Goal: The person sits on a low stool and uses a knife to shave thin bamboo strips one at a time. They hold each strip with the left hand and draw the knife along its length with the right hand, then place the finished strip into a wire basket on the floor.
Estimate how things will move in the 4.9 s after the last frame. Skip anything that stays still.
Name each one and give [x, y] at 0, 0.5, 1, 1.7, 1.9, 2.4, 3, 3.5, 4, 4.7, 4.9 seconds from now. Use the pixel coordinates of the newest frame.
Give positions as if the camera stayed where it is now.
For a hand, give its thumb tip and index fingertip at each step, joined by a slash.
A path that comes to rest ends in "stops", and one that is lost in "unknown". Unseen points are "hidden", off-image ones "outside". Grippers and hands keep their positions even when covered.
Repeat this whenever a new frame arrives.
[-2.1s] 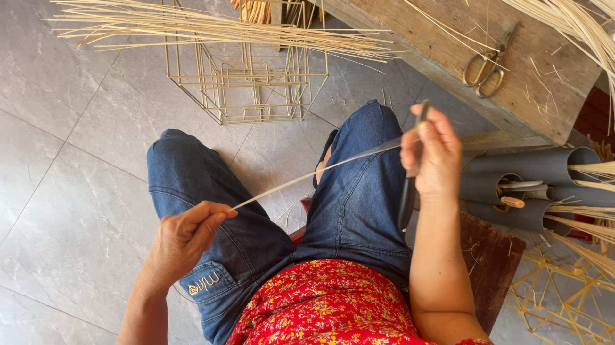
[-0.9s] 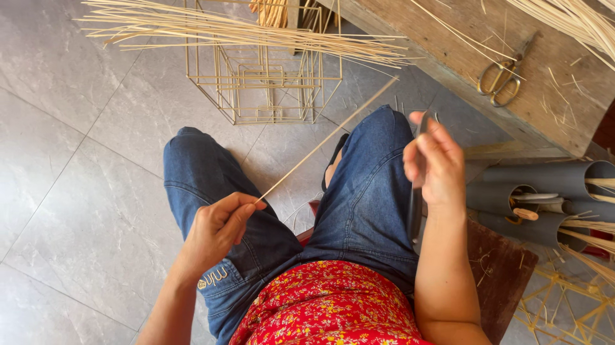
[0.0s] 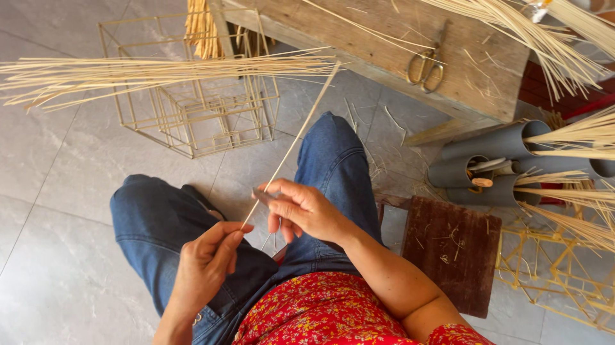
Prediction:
dark-handled knife: [291, 216] [351, 171] [296, 218] [379, 157] [361, 183] [290, 232] [302, 210] [312, 202] [366, 160] [324, 192] [345, 172]
thin bamboo strip: [258, 203] [212, 251] [247, 212] [218, 223] [161, 198] [177, 208] [241, 198] [248, 197] [208, 221] [239, 208] [226, 217]
left hand: [239, 234]/[248, 229] [197, 268]/[207, 262] [229, 235]/[239, 232] [200, 241]/[210, 241] [175, 203]/[182, 195] [219, 189]/[220, 180] [224, 213]/[222, 195] [233, 221]/[240, 218] [200, 237]/[206, 231] [229, 225]/[232, 220] [221, 226]/[223, 221]
right hand: [274, 204]/[258, 193] [339, 132]/[327, 122] [272, 194]/[256, 185] [382, 115]/[377, 103] [354, 142]/[339, 131] [269, 208]/[248, 183] [285, 180]/[266, 166] [291, 173]/[275, 163] [359, 114]/[351, 100] [305, 159]/[290, 152] [332, 135]/[320, 129]

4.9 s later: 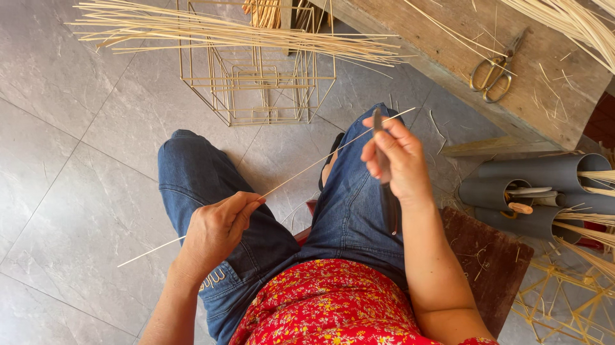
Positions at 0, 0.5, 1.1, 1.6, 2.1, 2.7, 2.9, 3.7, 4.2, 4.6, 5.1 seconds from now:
dark-handled knife: [385, 172] [367, 196] [343, 198] [391, 171] [389, 176] hidden hidden [368, 66] [367, 65] [359, 69] [339, 78]
thin bamboo strip: [267, 195] [263, 178] [292, 182] [259, 195] [349, 129] [406, 3] [406, 4] outside stops
left hand: [257, 204]/[259, 199] [255, 193]/[259, 184] [275, 200]/[277, 184] [239, 210]/[241, 196] [275, 166]/[284, 153] [272, 169]/[276, 162] [276, 168]/[279, 160] [273, 167]/[277, 162] [271, 166]/[274, 161] stops
right hand: [379, 132]/[367, 125] [354, 161]/[340, 135] [326, 163]/[310, 152] [393, 133]/[382, 118] [340, 151]/[341, 148] [419, 4]/[422, 6] [412, 7]/[414, 4] [308, 52]/[312, 50] [315, 45]/[320, 43] [304, 52]/[309, 49] [285, 69]/[291, 63]

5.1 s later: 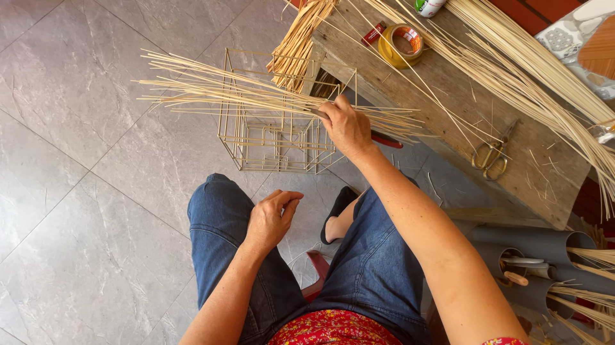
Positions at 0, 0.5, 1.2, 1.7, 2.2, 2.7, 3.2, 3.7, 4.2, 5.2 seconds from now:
dark-handled knife: [365, 131] [368, 130] [394, 139] [380, 208] [397, 208] [360, 240] [411, 206] [379, 242] [401, 207] [393, 214]
thin bamboo strip: hidden [288, 100] [289, 109] [321, 191] [312, 198] [335, 216] [311, 222] [322, 202] [319, 210] [313, 218]
left hand: [297, 200]/[300, 195] [296, 197]/[299, 193] [291, 191]/[298, 178] [312, 199]/[314, 192] [307, 210]/[313, 203] [314, 233]/[318, 228] [274, 240]/[279, 238] [286, 225]/[291, 222] [285, 229]/[290, 227] [286, 235]/[290, 234]
right hand: [318, 117]/[323, 113] [324, 113]/[329, 111] [343, 121]/[346, 116] [337, 189]/[334, 176] [388, 192]/[381, 172] [351, 225]/[339, 205] [410, 187]/[404, 170] [371, 221]/[360, 186] [397, 186]/[392, 168] [389, 194]/[381, 176]

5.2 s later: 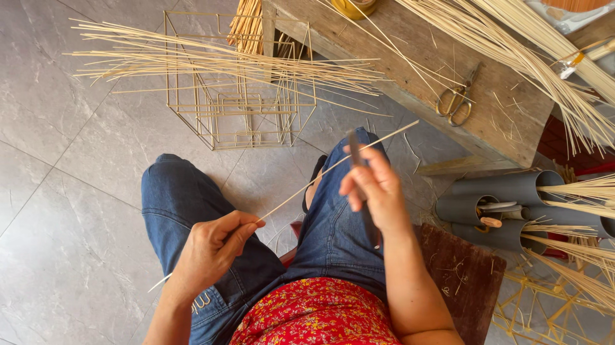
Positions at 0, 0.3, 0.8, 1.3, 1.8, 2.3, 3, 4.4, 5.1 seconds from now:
dark-handled knife: [363, 190] [410, 176] [334, 240] [350, 197] [351, 196] [360, 184] [355, 203] [335, 199] [433, 168]
thin bamboo strip: [281, 205] [229, 210] [122, 169] [278, 172] [316, 175] [303, 182] [283, 185] [283, 187] [326, 165]
left hand: [253, 226]/[259, 224] [221, 221]/[228, 216] [119, 170]/[111, 171] [288, 198]/[296, 187] [283, 197]/[288, 191] [264, 207]/[264, 205] [253, 208]/[254, 204] [263, 205]/[261, 200] [288, 190]/[289, 181]
right hand: [357, 169]/[348, 152] [415, 145]/[417, 124] [324, 230]/[302, 203] [348, 178]/[337, 153] [345, 180]/[335, 152] [356, 162]/[345, 146] [350, 185]/[341, 154] [324, 179]/[311, 162] [434, 146]/[431, 134]

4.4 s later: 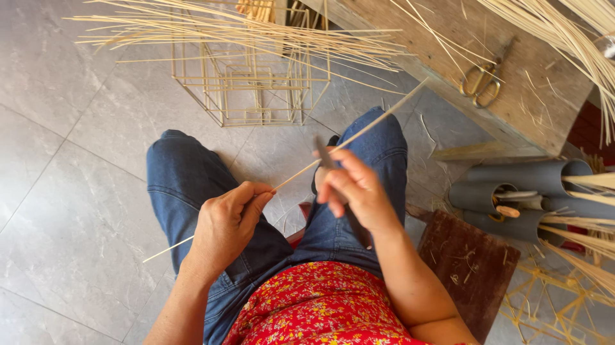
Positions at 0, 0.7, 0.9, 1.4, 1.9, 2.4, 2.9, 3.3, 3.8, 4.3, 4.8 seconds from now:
dark-handled knife: [342, 194] [445, 164] [440, 173] [341, 204] [367, 173] [378, 179] [340, 188] [394, 163] [307, 205] [365, 174] [364, 183]
thin bamboo strip: [290, 179] [334, 158] [311, 172] [303, 179] [273, 192] [258, 180] [291, 179] [257, 194] [298, 170] [264, 188] [258, 174]
left hand: [269, 197]/[267, 192] [294, 182]/[296, 173] [300, 188]/[307, 186] [287, 194]/[294, 189] [248, 209]/[255, 209] [233, 201]/[241, 199] [262, 202]/[269, 202] [229, 208]/[237, 207] [262, 191]/[267, 193] [242, 201]/[247, 203] [239, 190]/[245, 191]
right hand: [332, 173]/[319, 154] [447, 142]/[445, 129] [437, 151]/[433, 130] [328, 183]/[316, 167] [360, 148]/[352, 133] [372, 156]/[366, 130] [328, 169]/[316, 156] [396, 137]/[391, 120] [295, 199]/[281, 174] [359, 150]/[349, 136] [358, 162]/[350, 134]

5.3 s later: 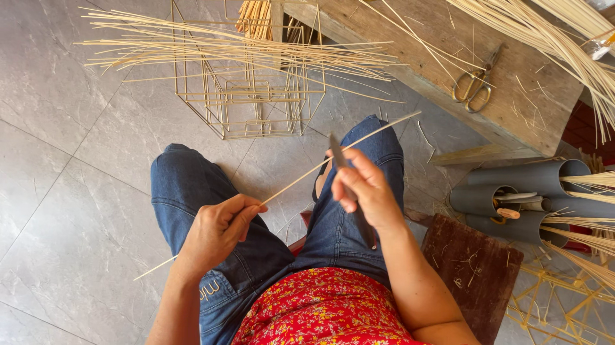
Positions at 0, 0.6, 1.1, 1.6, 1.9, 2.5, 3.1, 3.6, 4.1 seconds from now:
dark-handled knife: [352, 192] [361, 197] [346, 201] [312, 235] [325, 213] [334, 204] [380, 172] [383, 179] [364, 184]
thin bamboo strip: [277, 194] [266, 187] [216, 171] [137, 196] [300, 172] [311, 168] [282, 194] [257, 183] [267, 199]
left hand: [255, 208]/[261, 209] [239, 206]/[246, 206] [208, 181]/[219, 177] [174, 174]/[171, 173] [285, 184]/[289, 173] [281, 197]/[288, 189] [251, 214]/[257, 213] [230, 207]/[238, 207] [241, 215]/[247, 215]
right hand: [342, 170]/[329, 156] [356, 177]/[348, 146] [335, 180]/[317, 170] [301, 226]/[279, 194] [317, 192]/[306, 167] [322, 188]/[313, 162] [375, 147]/[367, 131] [377, 157]/[370, 127] [353, 161]/[342, 148]

